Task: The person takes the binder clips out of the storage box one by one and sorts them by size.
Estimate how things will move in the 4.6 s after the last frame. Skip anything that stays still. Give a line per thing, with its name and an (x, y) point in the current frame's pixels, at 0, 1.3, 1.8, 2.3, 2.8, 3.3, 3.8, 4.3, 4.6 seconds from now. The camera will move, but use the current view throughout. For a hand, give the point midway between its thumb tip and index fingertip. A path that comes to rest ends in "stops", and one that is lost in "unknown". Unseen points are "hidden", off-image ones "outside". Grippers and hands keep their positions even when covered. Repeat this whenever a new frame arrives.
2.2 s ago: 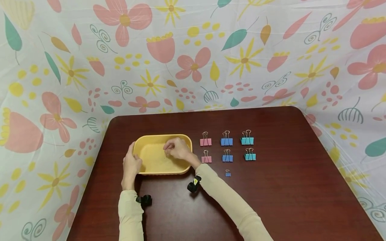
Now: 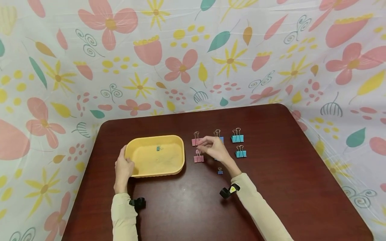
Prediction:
small pink binder clip: (198, 152) (200, 171) stops
right hand: (204, 146) (206, 167) (204, 162) (189, 150) (178, 145) (167, 144) stops

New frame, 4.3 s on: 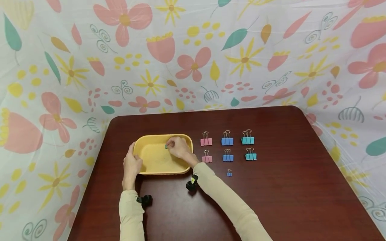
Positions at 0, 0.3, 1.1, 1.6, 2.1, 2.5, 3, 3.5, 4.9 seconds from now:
small teal binder clip: (166, 147) (168, 147) (165, 149) (170, 146) (178, 145) (185, 144) (199, 144) (217, 147) (247, 165)
right hand: (173, 146) (174, 145) (170, 145) (175, 142) (182, 142) (191, 140) (205, 139) (223, 142) (253, 161)

